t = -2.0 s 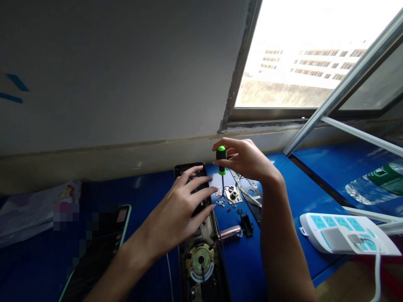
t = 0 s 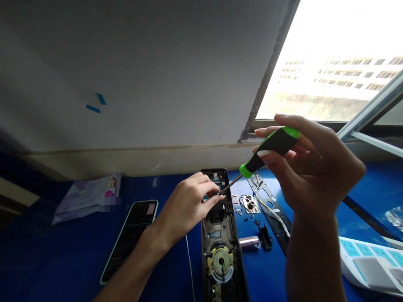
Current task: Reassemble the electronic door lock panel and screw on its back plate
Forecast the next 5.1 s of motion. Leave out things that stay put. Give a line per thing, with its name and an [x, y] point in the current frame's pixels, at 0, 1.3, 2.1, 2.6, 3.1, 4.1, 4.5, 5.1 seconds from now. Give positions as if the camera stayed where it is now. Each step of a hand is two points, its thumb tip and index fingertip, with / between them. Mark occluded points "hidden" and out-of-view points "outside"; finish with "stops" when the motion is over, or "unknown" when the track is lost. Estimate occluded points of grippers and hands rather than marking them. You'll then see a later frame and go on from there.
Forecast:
green and black screwdriver: [257, 160] [249, 169] [241, 169] [241, 165] stops
left hand: [220, 197]/[219, 197] [230, 207]/[230, 192] [229, 206]/[228, 176] [226, 214]/[225, 176] [224, 212]/[224, 181] stops
right hand: [259, 156]/[279, 116] [239, 170]/[239, 149] [248, 165]/[238, 141] [253, 156]/[240, 136] [244, 160]/[240, 141] [251, 153]/[242, 137] [247, 154]/[240, 134] [240, 161]/[238, 141]

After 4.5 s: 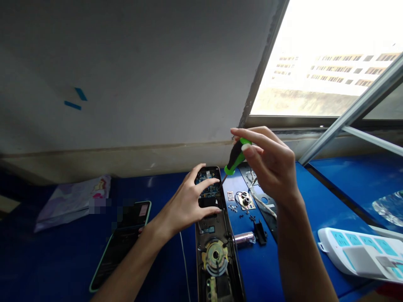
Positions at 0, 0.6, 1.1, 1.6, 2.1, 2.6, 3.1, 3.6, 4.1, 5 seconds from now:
green and black screwdriver: [234, 159] [234, 161] [236, 162] [266, 164] [242, 174] [242, 173] [267, 151] [259, 149] [256, 148] [248, 144]
left hand: [218, 209]/[219, 181] [218, 210]/[218, 182] [217, 209]/[218, 181] [218, 209]/[221, 175] [229, 214]/[231, 186] [230, 207]/[232, 189] [221, 207]/[224, 191] [220, 196]/[220, 194] [219, 191]/[216, 191] [215, 185]/[211, 185]
right hand: [239, 151]/[231, 131] [232, 159]/[230, 138] [226, 166]/[225, 146] [255, 163]/[258, 135] [234, 173]/[235, 161] [234, 170]/[235, 159] [268, 132]/[280, 116] [263, 130]/[276, 113] [259, 135]/[281, 110] [244, 155]/[271, 95]

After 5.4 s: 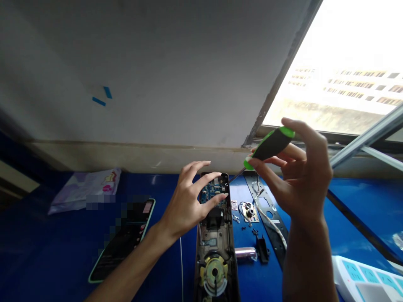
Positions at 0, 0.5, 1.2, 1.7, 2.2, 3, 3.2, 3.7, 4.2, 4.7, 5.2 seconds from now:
green and black screwdriver: [259, 156] [246, 155] [247, 160] [249, 159] [250, 164] [250, 163] [252, 160] [250, 158] [247, 163] [258, 161] [246, 184]
left hand: [224, 194]/[221, 176] [223, 197]/[222, 178] [215, 191]/[222, 180] [214, 189]/[223, 181] [213, 188]/[222, 182] [214, 188]/[222, 182] [214, 189]/[222, 182] [213, 189]/[222, 181] [213, 189]/[222, 182] [214, 189]/[223, 178] [230, 211]/[239, 209]
right hand: [251, 166]/[280, 122] [239, 167]/[255, 128] [260, 155]/[255, 132] [264, 156]/[261, 130] [257, 158]/[264, 136] [258, 158]/[262, 133] [260, 155]/[264, 129] [261, 155]/[258, 128] [250, 160]/[253, 135] [261, 158]/[271, 130] [239, 180]/[239, 170]

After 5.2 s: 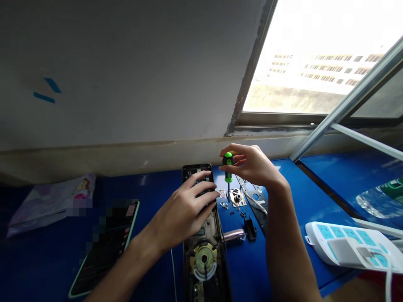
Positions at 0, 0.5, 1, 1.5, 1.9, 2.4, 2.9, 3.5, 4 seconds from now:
green and black screwdriver: [228, 172] [226, 173] [243, 156] [237, 150] [235, 149] [231, 152] [232, 154] [237, 152] [218, 152]
left hand: [214, 200]/[222, 197] [213, 200]/[221, 197] [207, 214]/[212, 195] [197, 194]/[201, 193] [199, 195]/[191, 199] [199, 199]/[193, 200] [197, 198]/[190, 198] [198, 194]/[192, 194] [195, 191]/[190, 192]
right hand: [221, 169]/[221, 160] [218, 170]/[216, 160] [246, 135]/[249, 123] [245, 128]/[253, 114] [244, 130]/[253, 113] [238, 136]/[249, 114] [239, 137]/[259, 110] [242, 139]/[268, 112] [218, 156]/[231, 108]

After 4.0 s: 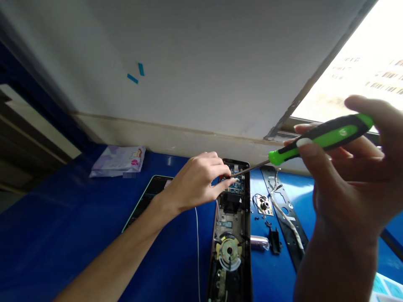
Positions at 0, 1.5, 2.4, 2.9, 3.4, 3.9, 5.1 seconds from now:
green and black screwdriver: [299, 148] [253, 168] [254, 165] [248, 162] [250, 158] [250, 161] [253, 161]
left hand: [235, 181]/[230, 182] [217, 167]/[225, 156] [218, 163]/[228, 173] [217, 159]/[227, 171] [217, 157]/[228, 172] [217, 155]/[229, 174] [224, 159]/[231, 175]
right hand: [290, 152]/[351, 101] [255, 163]/[263, 138] [261, 158]/[268, 133] [271, 154]/[265, 129] [266, 153]/[264, 125] [256, 158]/[265, 131] [249, 168]/[254, 137]

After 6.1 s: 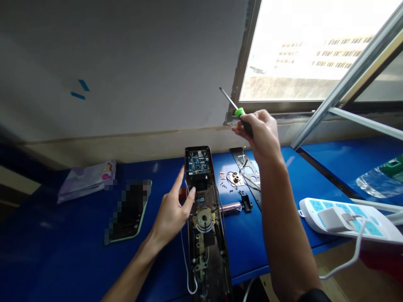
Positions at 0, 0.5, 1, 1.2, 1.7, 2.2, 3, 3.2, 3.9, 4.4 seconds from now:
green and black screwdriver: [241, 115] [226, 201] [224, 218] stops
thin red wire with white plug: [182, 186] [182, 186] [182, 186] [182, 186] [175, 175] [182, 169] stops
left hand: [199, 189]/[185, 167] [189, 186]/[181, 167] [186, 187]/[180, 169] [176, 176]/[177, 166] [175, 175]/[172, 168] [179, 171]/[171, 158] [183, 176]/[181, 166] [184, 175]/[183, 167] [185, 175]/[186, 170] [184, 175]/[186, 170]
right hand: [240, 116]/[253, 121] [222, 200]/[231, 201] [219, 218]/[225, 216] [218, 194]/[222, 194] [185, 155]/[184, 158] [192, 163]/[185, 164] [189, 164]/[184, 167] stops

